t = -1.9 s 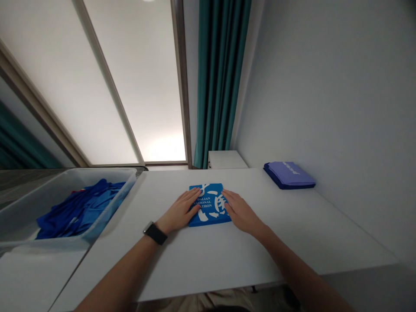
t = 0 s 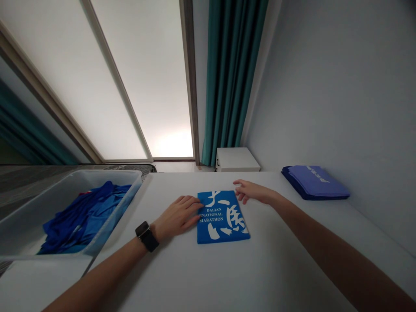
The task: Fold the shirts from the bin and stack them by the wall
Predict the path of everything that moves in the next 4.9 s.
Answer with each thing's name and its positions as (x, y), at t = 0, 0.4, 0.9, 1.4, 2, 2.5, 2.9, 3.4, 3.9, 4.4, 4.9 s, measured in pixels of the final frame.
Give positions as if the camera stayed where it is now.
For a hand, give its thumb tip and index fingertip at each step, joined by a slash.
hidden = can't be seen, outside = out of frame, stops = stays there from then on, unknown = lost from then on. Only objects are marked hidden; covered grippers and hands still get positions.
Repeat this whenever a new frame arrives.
blue Dalian marathon shirt: (221, 216) (221, 216) (220, 216) (220, 215) (222, 214) (232, 209) (249, 206) (293, 206) (320, 207) (317, 217) (326, 196)
left hand: (200, 218)/(206, 208) (195, 225)/(206, 213) (191, 225)/(205, 214) (191, 224)/(206, 214) (215, 190)/(216, 188) (219, 187)/(218, 189) (236, 190)/(233, 188) (276, 189)/(272, 188) (303, 191)/(298, 190) (301, 197)/(297, 195) (306, 182)/(304, 180)
right hand: (236, 189)/(232, 185) (244, 200)/(241, 190) (234, 196)/(232, 193) (225, 196)/(225, 194) (226, 192)/(227, 192) (238, 187)/(238, 186) (252, 184)/(248, 184) (294, 185)/(289, 186) (324, 188)/(318, 187) (325, 206)/(319, 207) (335, 188)/(329, 186)

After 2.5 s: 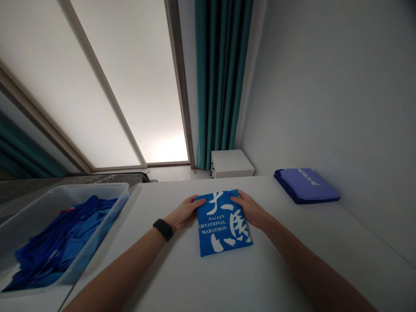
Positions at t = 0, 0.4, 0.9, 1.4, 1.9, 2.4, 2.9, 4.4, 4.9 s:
blue Dalian marathon shirt: (222, 222) (239, 217) (284, 216) (311, 216) (309, 225) (317, 204) (307, 192) (308, 189) (307, 188)
left hand: (208, 199)/(209, 199) (227, 201)/(224, 198) (267, 197)/(263, 196) (294, 199)/(289, 196) (292, 204)/(289, 202) (297, 189)/(295, 186) (288, 176)/(285, 173) (297, 189)/(292, 190) (290, 194)/(291, 200)
right hand: (229, 197)/(229, 195) (243, 193)/(239, 193) (285, 193)/(280, 193) (315, 194)/(309, 193) (317, 213)/(311, 213) (325, 194)/(320, 191) (316, 183)/(316, 181) (323, 191)/(321, 193) (325, 192)/(323, 196)

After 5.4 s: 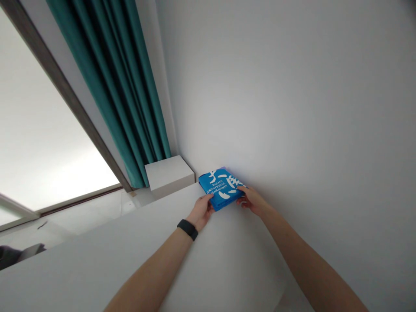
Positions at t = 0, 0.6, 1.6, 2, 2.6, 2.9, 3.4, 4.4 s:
left hand: (213, 194)/(215, 194) (214, 183)/(214, 182) (216, 189)/(209, 188) (220, 204)/(218, 194) (222, 202)/(221, 202) (222, 202)/(220, 198) (220, 202)/(220, 200) (220, 205)/(221, 202)
right hand: (236, 186)/(235, 188) (236, 184)/(235, 183) (242, 188)/(238, 186) (248, 192)/(244, 186) (247, 188)/(243, 190) (248, 190)/(246, 188) (243, 192)/(241, 187) (246, 192)/(244, 190)

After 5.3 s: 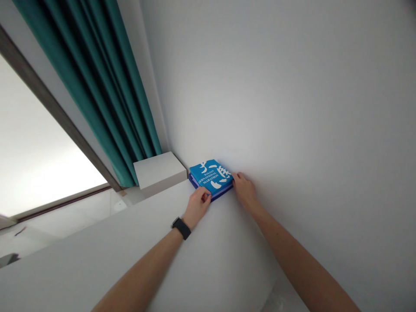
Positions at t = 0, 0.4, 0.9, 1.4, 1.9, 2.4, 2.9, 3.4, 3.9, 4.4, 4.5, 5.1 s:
left hand: (209, 196)/(210, 198) (208, 198)/(209, 197) (210, 182)/(207, 171) (210, 184)/(204, 172) (210, 184)/(204, 170) (213, 183)/(205, 170) (221, 176)/(219, 167) (225, 180)/(218, 166) (226, 180)/(220, 167) (209, 180)/(202, 168) (202, 179)/(195, 169) (190, 187)/(189, 180)
right hand: (236, 180)/(232, 177) (240, 183)/(234, 180) (222, 174)/(216, 168) (210, 177)/(207, 169) (208, 173)/(206, 164) (220, 173)/(215, 167) (240, 188)/(237, 176) (234, 184)/(232, 175) (235, 187)/(232, 176) (232, 192)/(229, 177) (233, 191)/(229, 177) (205, 165)/(206, 158)

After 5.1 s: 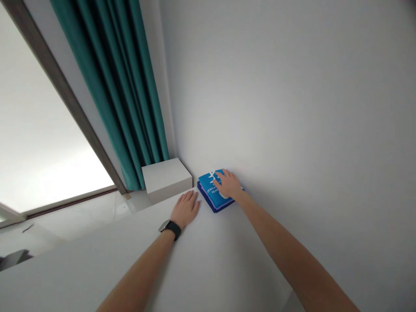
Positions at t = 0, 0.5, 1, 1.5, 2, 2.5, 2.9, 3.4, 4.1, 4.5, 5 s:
left hand: (199, 201)/(198, 194) (198, 202)/(198, 195) (198, 203)/(198, 195) (196, 205)/(198, 197) (193, 207)/(195, 205) (162, 230)/(162, 231) (105, 272)/(108, 271) outside/(51, 311) outside outside unknown
right hand: (215, 180)/(216, 173) (210, 181)/(212, 174) (207, 188)/(207, 177) (209, 196)/(208, 183) (214, 202)/(211, 189) (184, 225)/(178, 212) (147, 254)/(149, 232) (94, 290)/(103, 259) (102, 282)/(103, 262) (103, 285)/(103, 267) outside

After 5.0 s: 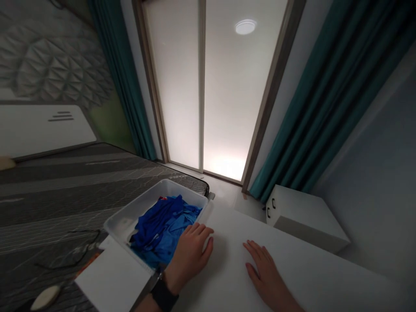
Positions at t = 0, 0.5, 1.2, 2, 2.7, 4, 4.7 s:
royal blue gradient shirt: (165, 225) (165, 225) (159, 223) (170, 230) (221, 252) (255, 266) (251, 259)
left hand: (210, 238)/(215, 236) (147, 246)/(152, 250) (147, 246)/(149, 238) (148, 245)/(153, 237) (151, 245)/(155, 243) (248, 260)/(259, 253) (250, 278)/(261, 263)
right hand: (248, 263)/(242, 246) (177, 226)/(171, 228) (169, 219)/(169, 219) (176, 230)/(172, 230) (201, 247)/(199, 217) (276, 287)/(264, 267) (266, 311)/(259, 272)

